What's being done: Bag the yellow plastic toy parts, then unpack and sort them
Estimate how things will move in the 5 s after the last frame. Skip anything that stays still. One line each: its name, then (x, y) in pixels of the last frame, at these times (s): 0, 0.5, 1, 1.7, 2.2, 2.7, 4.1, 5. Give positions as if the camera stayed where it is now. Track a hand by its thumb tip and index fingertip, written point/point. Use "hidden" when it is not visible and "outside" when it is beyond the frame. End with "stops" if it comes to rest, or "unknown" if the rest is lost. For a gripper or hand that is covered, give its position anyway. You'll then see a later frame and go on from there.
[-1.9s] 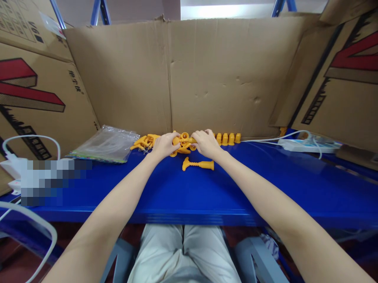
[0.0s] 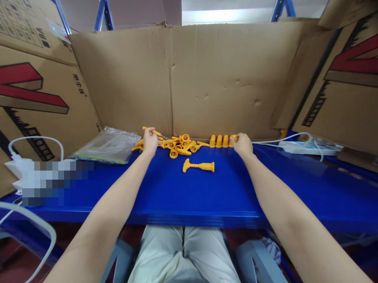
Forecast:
yellow T-shaped corkscrew handle: (151, 131) (143, 133) (144, 141) (142, 141) hidden hidden hidden hidden
yellow T-shaped corkscrew handle: (188, 165) (188, 165) (188, 165) (188, 165) (185, 136) (177, 142) (178, 143) (157, 134)
yellow plastic corkscrew cap: (207, 167) (207, 167) (207, 167) (208, 166) (199, 140) (194, 142) (195, 143) (217, 146)
left hand: (154, 134)/(155, 128) (145, 143)/(148, 136) (152, 148)/(151, 141) (151, 142)/(150, 137) (183, 144)/(184, 134) (179, 145)/(180, 138) (180, 147)/(179, 139) (158, 140)/(161, 135)
right hand: (232, 139)/(235, 138) (239, 149)/(237, 148) (235, 149)/(237, 148) (198, 170)/(204, 165) (197, 143)/(195, 142) (193, 142)/(190, 141) (197, 144)/(194, 141) (215, 150)/(217, 151)

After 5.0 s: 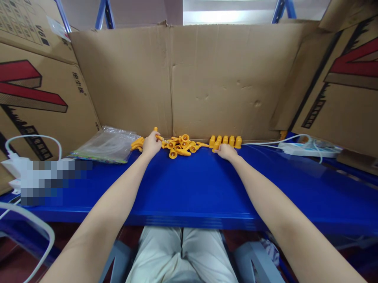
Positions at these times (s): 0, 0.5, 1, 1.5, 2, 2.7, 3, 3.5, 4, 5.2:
yellow T-shaped corkscrew handle: (157, 134) (146, 131) (145, 141) (144, 139) (142, 141) hidden hidden hidden hidden hidden
yellow T-shaped corkscrew handle: hidden hidden hidden (193, 144) (193, 145) (199, 126) (179, 134) (176, 140) (174, 145) (167, 135)
yellow plastic corkscrew cap: hidden hidden hidden hidden (204, 148) (208, 136) (194, 139) (192, 141) (192, 140) (227, 128)
left hand: (158, 141)/(160, 136) (148, 138)/(149, 134) (151, 145)/(151, 141) (153, 146)/(154, 142) (152, 144)/(155, 138) (161, 142)/(165, 133) (180, 143)/(182, 130) (177, 143)/(179, 135) (181, 148)/(179, 149) (169, 137)/(168, 135)

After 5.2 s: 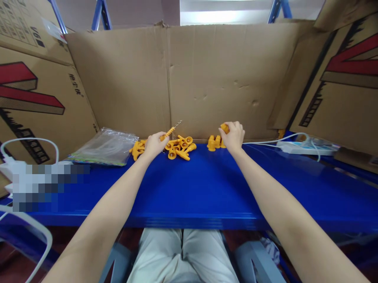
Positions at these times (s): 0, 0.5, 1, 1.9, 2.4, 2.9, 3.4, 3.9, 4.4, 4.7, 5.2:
yellow T-shaped corkscrew handle: (165, 136) (148, 132) (143, 136) hidden hidden hidden hidden hidden hidden hidden hidden
yellow plastic corkscrew cap: (225, 128) (221, 145) (218, 144) stops
yellow T-shaped corkscrew handle: hidden hidden hidden hidden hidden (183, 139) (176, 136) (175, 142) (176, 147) stops
yellow plastic corkscrew cap: hidden hidden hidden hidden hidden hidden (189, 136) (192, 143) (193, 147) stops
left hand: (168, 137)/(167, 135) (152, 139)/(153, 132) (147, 142)/(150, 138) (155, 143)/(157, 140) (161, 145)/(164, 139) (161, 143)/(165, 137) (175, 142)/(177, 132) (177, 145)/(178, 140) (178, 151)/(179, 145) stops
right hand: (222, 129)/(223, 126) (221, 148)/(221, 148) (219, 149)/(218, 139) (193, 152)/(188, 140) (190, 146)/(187, 138) (188, 144)/(190, 141) (191, 138)/(185, 132) (192, 144)/(189, 138) (191, 149)/(191, 147) (193, 144)/(190, 145) (191, 148)/(189, 145)

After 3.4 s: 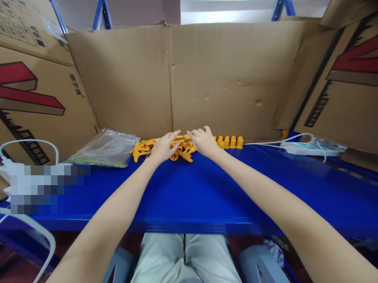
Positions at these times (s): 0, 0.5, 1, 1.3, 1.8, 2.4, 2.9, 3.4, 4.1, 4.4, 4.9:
yellow T-shaped corkscrew handle: (178, 138) (177, 144) (178, 148) (177, 146) (177, 147) (178, 150) (163, 133) (148, 138) (149, 141) hidden hidden
yellow plastic corkscrew cap: (192, 138) (195, 144) (196, 149) (194, 146) (196, 147) (201, 138) (234, 137) (229, 146) stops
yellow plastic corkscrew cap: hidden hidden hidden hidden hidden (195, 149) (195, 149) (195, 149) (195, 149) (196, 147) (199, 157)
left hand: (178, 143)/(179, 133) (180, 146)/(180, 142) (181, 152)/(182, 146) (183, 154)/(181, 151) (181, 152)/(181, 148) (188, 152)/(185, 153) (167, 139)/(167, 134) (160, 142)/(154, 133) (157, 144)/(154, 139) (163, 141)/(164, 135) (190, 157)/(192, 154)
right hand: (194, 139)/(188, 133) (195, 146)/(191, 139) (194, 150)/(193, 149) (195, 145)/(193, 147) (193, 149)/(192, 147) (201, 138)/(196, 140) (231, 137)/(233, 136) (229, 147)/(229, 141) (196, 154)/(190, 152) (194, 159)/(186, 153) (196, 159)/(194, 160)

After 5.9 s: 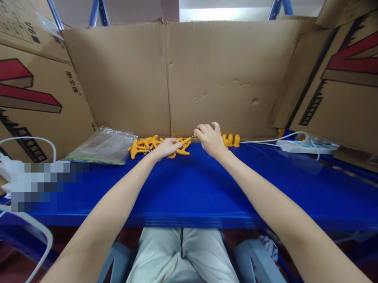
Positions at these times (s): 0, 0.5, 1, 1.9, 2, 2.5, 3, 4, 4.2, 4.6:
yellow T-shaped corkscrew handle: (177, 145) (159, 130) (143, 132) hidden hidden hidden hidden hidden hidden hidden
yellow plastic corkscrew cap: (197, 134) (235, 137) (232, 143) stops
yellow T-shaped corkscrew handle: hidden hidden hidden hidden (180, 142) (182, 130) (174, 142) stops
yellow plastic corkscrew cap: hidden hidden hidden hidden hidden (191, 131) (189, 140) (190, 143) stops
left hand: (182, 145)/(180, 148) (158, 138)/(163, 133) (145, 138)/(148, 133) (153, 143)/(151, 139) (154, 143)/(152, 140) (168, 142)/(169, 133) (177, 146)/(176, 138) (176, 146)/(177, 140) stops
right hand: (200, 134)/(194, 135) (232, 137)/(235, 136) (232, 148)/(231, 147) (184, 146)/(186, 141) (181, 146)/(184, 142) (191, 134)/(187, 131) (196, 142)/(187, 137) (190, 145)/(188, 142) (192, 143)/(189, 141) (191, 146)/(190, 143)

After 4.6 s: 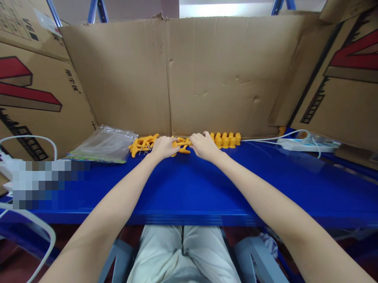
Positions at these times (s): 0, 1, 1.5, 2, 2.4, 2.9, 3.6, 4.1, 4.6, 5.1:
yellow T-shaped corkscrew handle: (175, 143) (171, 138) (148, 129) (147, 135) (151, 133) hidden hidden hidden hidden hidden
yellow plastic corkscrew cap: (191, 142) (192, 140) (240, 128) (246, 141) (239, 142) stops
yellow T-shaped corkscrew handle: hidden (184, 150) (184, 150) (184, 150) (184, 150) (184, 150) (184, 146) (178, 139) (180, 143) (172, 151)
yellow plastic corkscrew cap: hidden (188, 142) (188, 142) (188, 142) (188, 142) (188, 142) (193, 143) (192, 138) (193, 137) (200, 130)
left hand: (176, 146)/(177, 140) (172, 141)/(175, 138) (160, 141)/(152, 128) (154, 141)/(151, 135) (156, 141)/(154, 135) (158, 143)/(159, 139) (170, 139)/(171, 134) (180, 144)/(182, 137) (184, 146)/(183, 144) (179, 148)/(179, 151)
right hand: (191, 144)/(190, 141) (194, 140)/(192, 139) (236, 129)/(238, 127) (242, 142)/(245, 142) (242, 144)/(243, 140) (202, 141)/(198, 139) (194, 146)/(190, 147) (190, 141)/(189, 138) (197, 134)/(193, 136) (202, 130)/(199, 131)

